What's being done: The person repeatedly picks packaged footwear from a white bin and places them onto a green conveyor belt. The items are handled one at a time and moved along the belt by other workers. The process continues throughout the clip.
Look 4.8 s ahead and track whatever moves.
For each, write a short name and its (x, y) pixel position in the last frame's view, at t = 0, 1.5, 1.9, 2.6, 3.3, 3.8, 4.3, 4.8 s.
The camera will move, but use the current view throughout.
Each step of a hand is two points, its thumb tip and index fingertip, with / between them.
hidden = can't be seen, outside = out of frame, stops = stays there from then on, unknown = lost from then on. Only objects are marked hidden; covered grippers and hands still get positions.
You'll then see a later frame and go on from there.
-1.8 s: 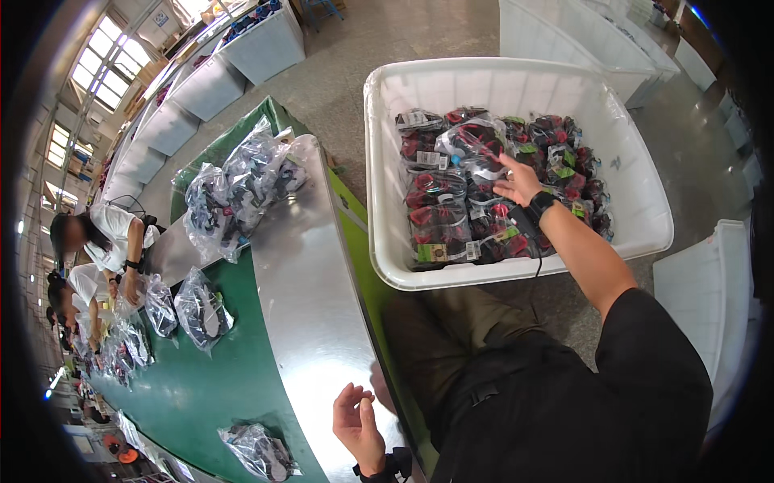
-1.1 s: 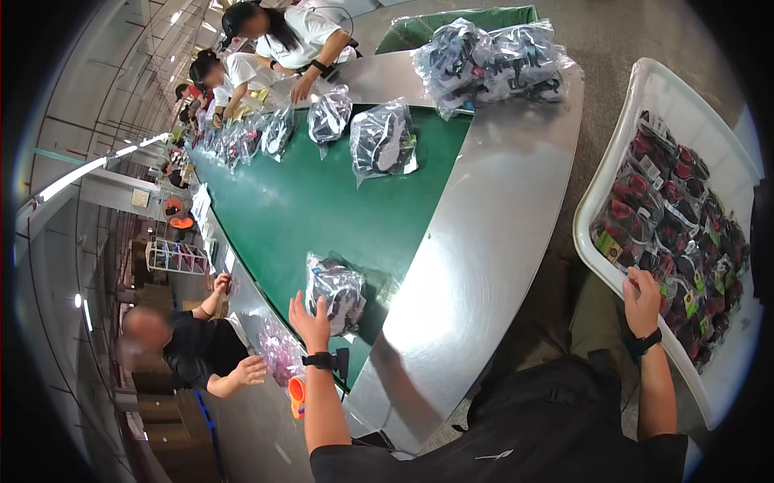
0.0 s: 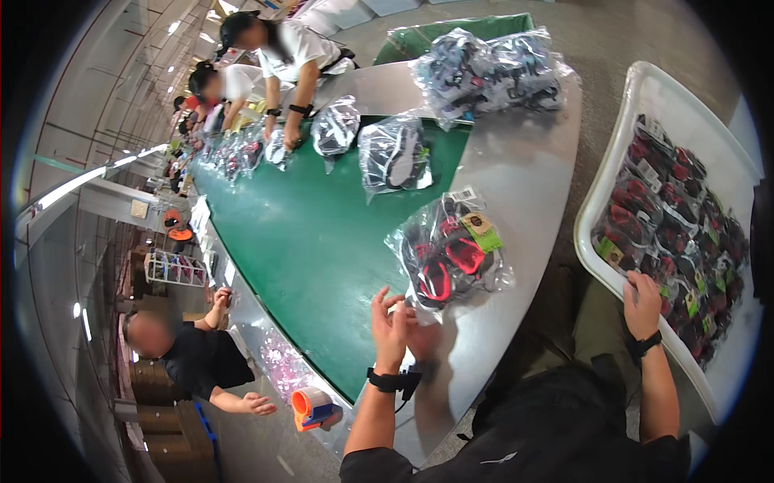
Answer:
bagged black and red sandals: (450, 249) (644, 270) (675, 238) stops
bagged black and red sandals: (394, 155) (394, 155) (394, 155) (410, 162) (453, 247) (535, 278) (650, 274) (661, 282)
left hand: (402, 305)/(388, 287) (510, 317)/(509, 289) (481, 304)/(478, 284) (390, 169)/(386, 177) (399, 255)/(397, 235) (488, 297)/(484, 248) (508, 298)/(512, 275) (487, 285)/(491, 273)
right hand: (630, 287)/(632, 276) (687, 288)/(678, 270) (669, 283)/(674, 276) (634, 295)/(642, 282) (637, 291)/(643, 278) (594, 303)/(601, 269) (685, 285)/(685, 262) (671, 309)/(675, 306)

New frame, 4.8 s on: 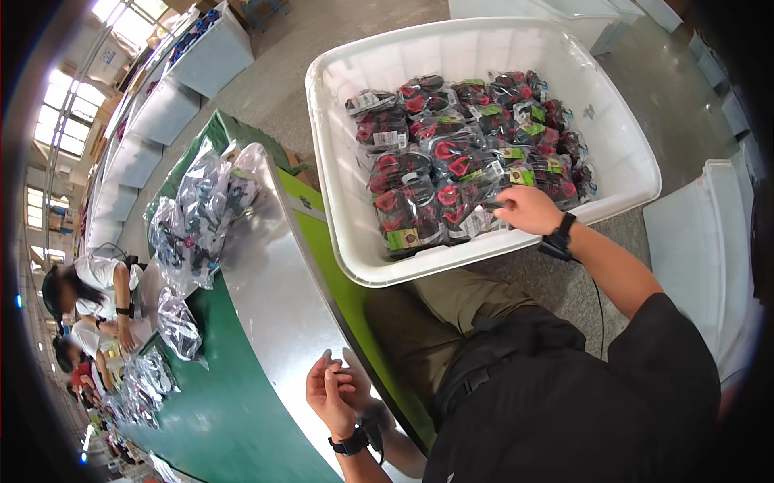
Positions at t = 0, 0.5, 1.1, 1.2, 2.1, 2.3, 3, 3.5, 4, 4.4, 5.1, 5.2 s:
bagged black and red sandals: (179, 324) (179, 324) (179, 324) (179, 324) (206, 325) (250, 345) (303, 342) (437, 335) (521, 167) (524, 190) stops
left hand: (329, 370)/(325, 358) (337, 369)/(332, 356) (264, 352)/(267, 343) (244, 348)/(246, 342) (226, 345)/(218, 345) (252, 364)/(228, 358) (275, 377)/(270, 351) (362, 354)/(384, 331) (318, 380)/(320, 369) (327, 380)/(324, 368) (340, 379)/(333, 362) (340, 379)/(333, 362)
right hand: (497, 213)/(501, 205) (457, 211)/(452, 215) (504, 211)/(495, 209) (503, 210)/(496, 209) (507, 214)/(503, 215) (502, 217)/(498, 216) (467, 272)/(453, 249) (471, 320)/(456, 297) (544, 199)/(547, 171) (528, 207)/(525, 202) stops

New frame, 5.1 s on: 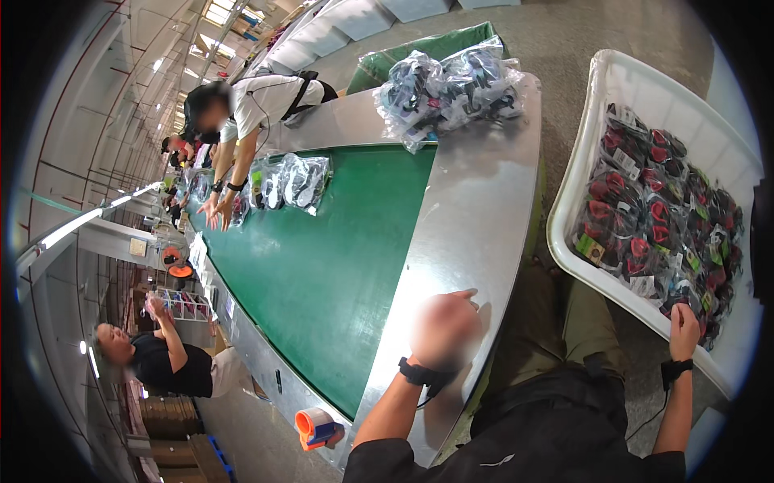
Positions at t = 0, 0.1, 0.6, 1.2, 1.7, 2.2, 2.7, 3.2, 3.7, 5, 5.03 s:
bagged black and red sandals: hidden hidden hidden hidden hidden hidden hidden (343, 216) (353, 211) (531, 336) (540, 336)
left hand: (467, 311)/(471, 293) (467, 311)/(471, 293) (466, 312)/(470, 294) (463, 311)/(468, 294) (361, 238)/(364, 233) (311, 207)/(303, 204) (335, 199)/(310, 192) (331, 247)/(338, 244) (324, 218)/(341, 216) (512, 353)/(502, 305) (511, 352)/(505, 308)
right hand: (679, 308)/(679, 308) (678, 308)/(679, 308) (678, 309)/(678, 309) (677, 309)/(677, 310) (671, 314)/(672, 317) (671, 318)/(672, 321) (671, 316)/(672, 320) (678, 316)/(680, 313) (677, 315)/(678, 312) (590, 333)/(593, 290) (600, 327)/(600, 288)

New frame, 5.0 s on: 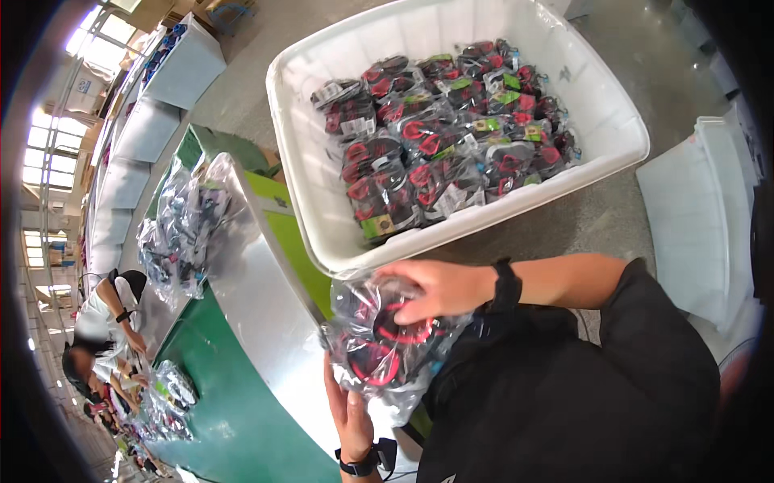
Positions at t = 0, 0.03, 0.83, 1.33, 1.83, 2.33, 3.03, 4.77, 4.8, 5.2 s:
bagged black and red sandals: (387, 343) (396, 334) (478, 126) (478, 126) hidden hidden hidden hidden hidden hidden
left hand: (356, 389)/(329, 355) (357, 387)/(336, 353) (317, 381)/(318, 369) (336, 374)/(331, 361) (338, 363)/(333, 347) (327, 351)/(326, 333) (274, 351)/(274, 337) (279, 352)/(276, 350) (279, 352)/(277, 350) (261, 369)/(261, 358)
right hand: (398, 318)/(377, 277) (402, 305)/(382, 269) (509, 139)/(513, 144) (486, 194)/(491, 191) (490, 177)/(493, 175) (489, 174)/(496, 172) (486, 161)/(500, 163) (479, 176)/(490, 180) stops

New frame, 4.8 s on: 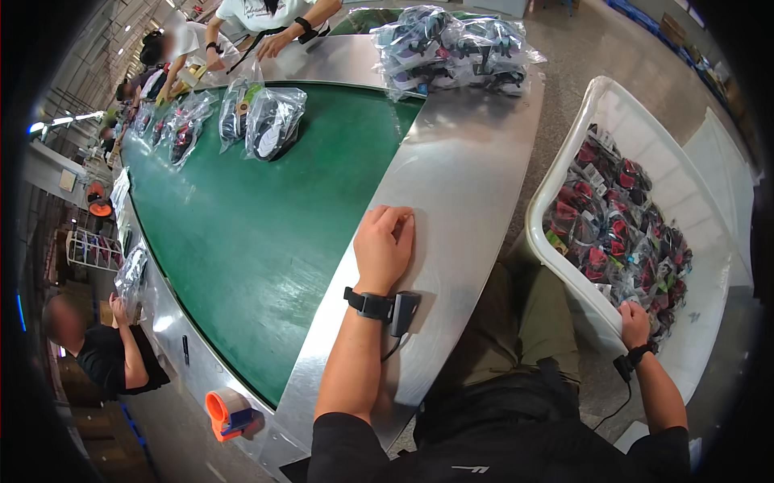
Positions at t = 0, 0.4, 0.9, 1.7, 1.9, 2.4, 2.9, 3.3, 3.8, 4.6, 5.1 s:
left hand: (409, 219)/(409, 215) (379, 208)/(388, 202) (413, 217)/(417, 205) (444, 230)/(444, 218) stops

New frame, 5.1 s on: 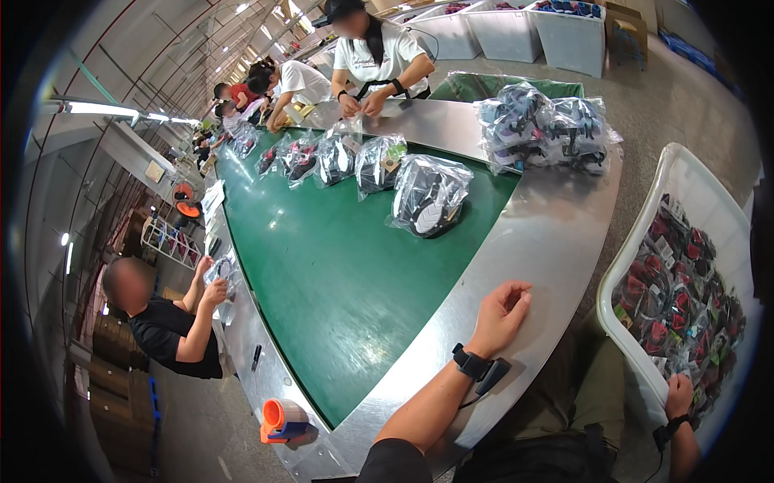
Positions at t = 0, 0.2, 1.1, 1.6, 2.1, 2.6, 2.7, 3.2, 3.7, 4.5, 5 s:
bagged black and red sandals: (431, 196) (431, 196) (431, 196) (431, 196) (431, 196) (432, 204) (430, 209) (478, 275) (543, 315) (714, 301) hidden
left hand: (528, 300)/(529, 288) (528, 299)/(529, 288) (526, 297)/(527, 288) (524, 297)/(525, 287) (428, 224)/(421, 214) (412, 211)/(404, 214) (411, 224)/(397, 220) (445, 291)/(429, 268) (503, 322)/(498, 280) (476, 353)/(479, 337) (390, 353)/(387, 342)
right hand: (677, 375)/(674, 386) (677, 375)/(674, 386) (676, 376)/(673, 385) (676, 376)/(673, 386) (663, 379)/(662, 388) (663, 379)/(660, 387) (664, 379)/(661, 387) (670, 376)/(668, 383) (620, 356)/(619, 339) (733, 315)/(725, 311) (685, 343)/(678, 344)

